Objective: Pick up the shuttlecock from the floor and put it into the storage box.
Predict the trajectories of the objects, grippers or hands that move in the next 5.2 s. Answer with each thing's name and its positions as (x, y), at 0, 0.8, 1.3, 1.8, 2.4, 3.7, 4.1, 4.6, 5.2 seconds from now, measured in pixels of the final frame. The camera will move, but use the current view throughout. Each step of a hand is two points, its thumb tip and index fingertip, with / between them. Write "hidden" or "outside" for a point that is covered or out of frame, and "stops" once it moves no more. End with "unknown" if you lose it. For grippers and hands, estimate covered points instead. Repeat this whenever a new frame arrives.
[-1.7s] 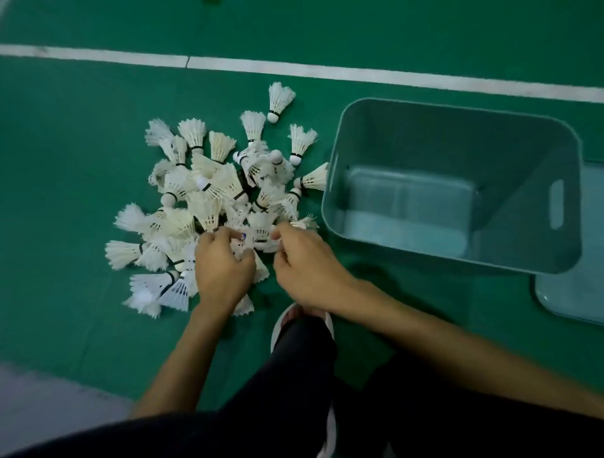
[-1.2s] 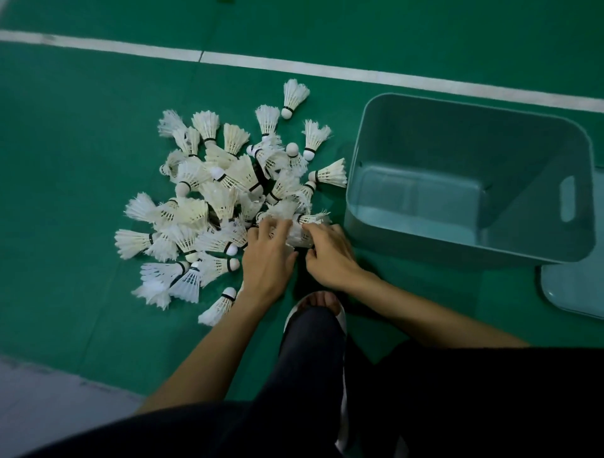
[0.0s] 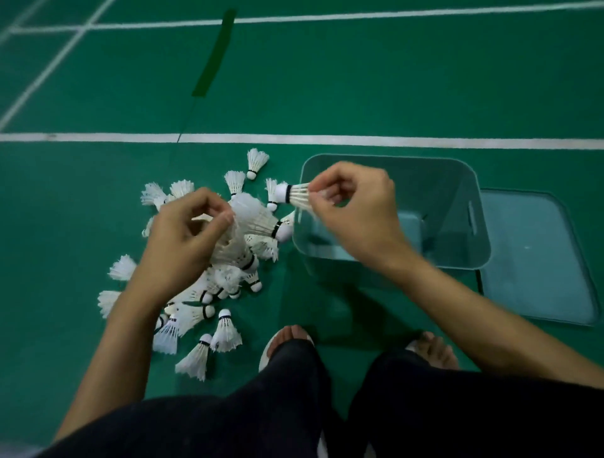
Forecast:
white feather shuttlecock: (294, 195) (340, 220) stops
white feather shuttlecock: (262, 222) (369, 247) (368, 258) (385, 242) (348, 216) hidden hidden (352, 216) (352, 216)
white feather shuttlecock: (234, 247) (352, 253) (349, 258) (350, 253) (354, 248) (361, 216) stops
white feather shuttlecock: hidden hidden hidden hidden hidden hidden hidden (250, 270) (256, 292)
left hand: (230, 214)/(232, 221) (346, 226)/(351, 231) (344, 230)/(348, 236) (346, 234)/(346, 237) (334, 229)/(337, 232) (340, 206)/(344, 199) (248, 217)/(253, 214) (253, 308)/(221, 294) (245, 320)/(229, 290)
right hand: (312, 195)/(314, 191) (351, 220)/(353, 216) (373, 216)/(348, 208) (381, 232)/(387, 231) (350, 212)/(353, 211) (377, 196)/(378, 202) (285, 193)/(278, 201) (276, 290)/(261, 275) (268, 296)/(273, 284)

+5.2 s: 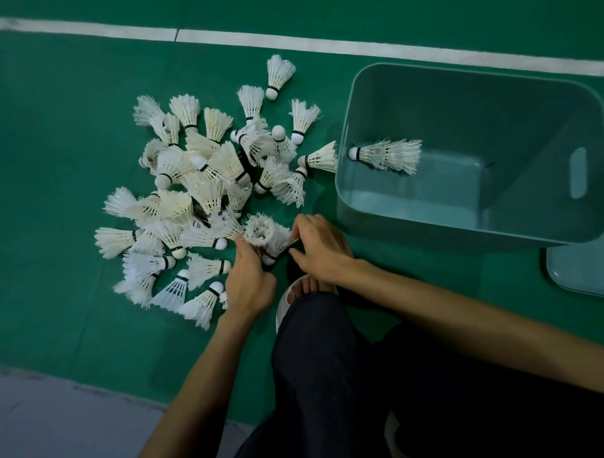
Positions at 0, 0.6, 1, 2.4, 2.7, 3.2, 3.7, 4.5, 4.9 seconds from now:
white feather shuttlecock: (277, 244) (261, 227) (457, 121) (468, 162) (426, 156) (425, 158) stops
white feather shuttlecock: (258, 231) (242, 184) (391, 63) (387, 197) (387, 183) (430, 167) (458, 163) (444, 160) (444, 160)
left hand: (263, 273)/(245, 238) (259, 204)/(257, 200) (403, 87)/(376, 111) (394, 151)/(404, 152) (372, 150)/(382, 145) (404, 131)/(393, 132) (391, 167)/(386, 152) (394, 158)/(395, 141) (301, 151)/(323, 136)
right hand: (291, 248)/(297, 235) (266, 215)/(265, 214) (461, 114)/(482, 111) (497, 147)/(503, 148) (437, 154)/(442, 147) (437, 157)/(446, 155) (473, 146)/(484, 145) (473, 138)/(479, 138) (379, 117)/(375, 121)

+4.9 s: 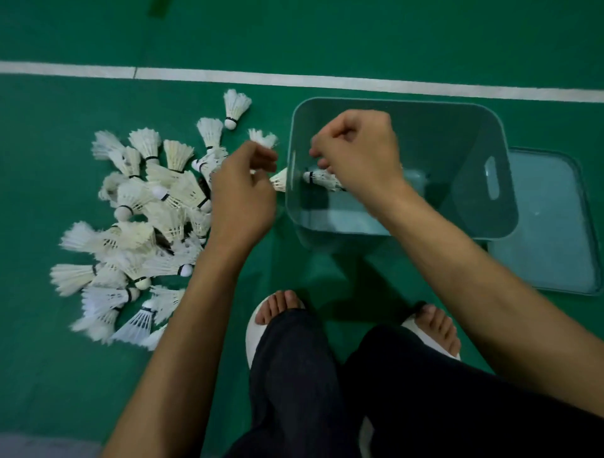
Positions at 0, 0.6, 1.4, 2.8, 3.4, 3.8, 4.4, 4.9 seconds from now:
white feather shuttlecock: (254, 209) (254, 209) (246, 232) (402, 176) stops
black feather shuttlecock: hidden hidden (190, 232) (382, 161) (403, 172) (410, 175) (418, 177) (420, 177)
cream feather shuttlecock: hidden (167, 214) (164, 226) (374, 127) (389, 134) (352, 148) (356, 164) (371, 160)
white feather shuttlecock: hidden (160, 261) (199, 262) (361, 182) (381, 202) (353, 215) (351, 222) (347, 218)
left hand: (254, 178)/(274, 164) (223, 242)/(192, 227) (207, 255)/(195, 248) (372, 168)/(372, 163) (389, 183)/(393, 175) (360, 189)/(358, 189) (356, 203)/(358, 203) (364, 206)/(377, 202)
right hand: (319, 145)/(315, 150) (244, 241)/(256, 196) (232, 237)/(235, 219) (414, 166)/(411, 166) (407, 162)/(406, 170) (461, 166)/(463, 152) (428, 175)/(417, 169) (379, 170)/(385, 166)

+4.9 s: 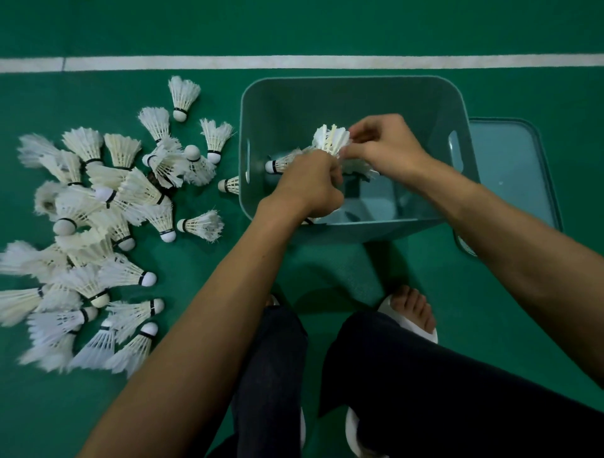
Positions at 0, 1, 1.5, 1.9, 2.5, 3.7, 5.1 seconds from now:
cream feather shuttlecock: (329, 142) (309, 173) (280, 198) (280, 198) (280, 198) (280, 198) hidden
white feather shuttlecock: (311, 211) (299, 201) (312, 193) (320, 211) (312, 193) (322, 188) (322, 188)
white feather shuttlecock: (201, 226) (201, 226) (201, 226) (201, 226) (201, 226) (197, 222) (336, 182)
cream feather shuttlecock: (142, 189) (142, 189) (142, 189) (142, 189) (142, 189) (145, 190) (314, 125)
white feather shuttlecock: (161, 219) (161, 219) (161, 219) (161, 219) (161, 219) hidden (310, 141)
left hand: (327, 192)/(340, 186) (291, 167)/(303, 129) (326, 177)/(328, 148) (289, 200)/(285, 208) (294, 191)/(295, 190) (174, 206)/(121, 180) (315, 150)/(307, 150)
right hand: (337, 151)/(344, 147) (314, 168)/(313, 172) (325, 191)/(337, 192) (326, 198)/(329, 205) (307, 175)/(315, 183) (201, 249)/(191, 222) (333, 176)/(343, 169)

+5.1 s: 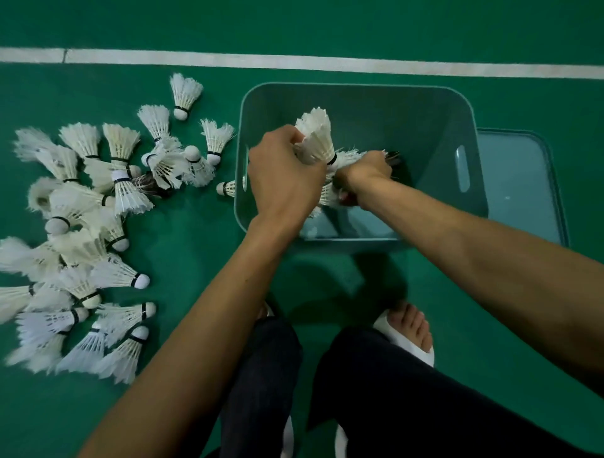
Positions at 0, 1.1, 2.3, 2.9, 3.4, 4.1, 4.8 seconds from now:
white feather shuttlecock: (338, 192) (318, 196) stops
cream feather shuttlecock: (316, 135) (349, 210) hidden (323, 198) stops
white feather shuttlecock: (311, 151) (305, 219) (343, 211) (357, 209) (340, 193) stops
left hand: (316, 161)/(308, 160) (330, 222)/(309, 187) (349, 192)/(337, 183) (289, 190)/(288, 182) (295, 198)/(297, 192) (206, 158)/(211, 154) (163, 186)/(156, 157)
right hand: (334, 185)/(345, 179) (369, 208)/(374, 206) (351, 202)/(351, 195) (362, 206)/(365, 202) (353, 194)/(353, 188) (313, 117)/(314, 136) (210, 170)/(218, 170)

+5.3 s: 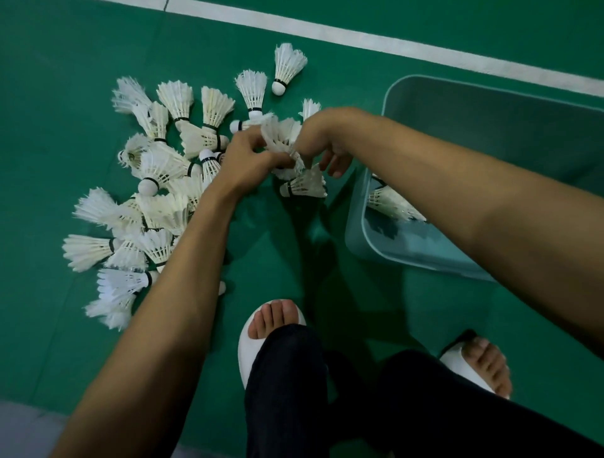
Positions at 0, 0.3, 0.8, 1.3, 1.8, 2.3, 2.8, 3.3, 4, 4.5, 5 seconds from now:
white feather shuttlecock: (305, 184) (309, 184) (328, 124) (531, 196) (479, 212) (464, 217) (460, 214) (482, 224) stops
white feather shuttlecock: (280, 137) (277, 141) (247, 77) (481, 136) (449, 146) (447, 146) (452, 157) (477, 169) (506, 226) (488, 220) (501, 230)
white feather shuttlecock: (283, 159) (272, 146) (224, 79) (475, 129) (444, 140) (440, 138) (448, 148) (478, 148) (458, 195) (471, 192) (538, 208)
left hand: (291, 166)/(289, 152) (291, 166)/(292, 152) (277, 105)/(270, 105) (502, 170)/(486, 167) (474, 169)/(460, 168) (475, 167)/(455, 162) (482, 177)/(459, 170) (511, 175)/(493, 172) (448, 226)/(434, 215) (449, 216)/(445, 197) (486, 221)/(465, 191)
right hand: (310, 162)/(312, 149) (305, 156)/(301, 165) (320, 75)/(337, 32) (555, 162)/(564, 148) (516, 198)/(517, 195) (488, 220)/(481, 214) (488, 208)/(472, 204) (508, 203)/(500, 177) (541, 208)/(542, 193) (518, 197)/(530, 200) (566, 190)/(568, 177)

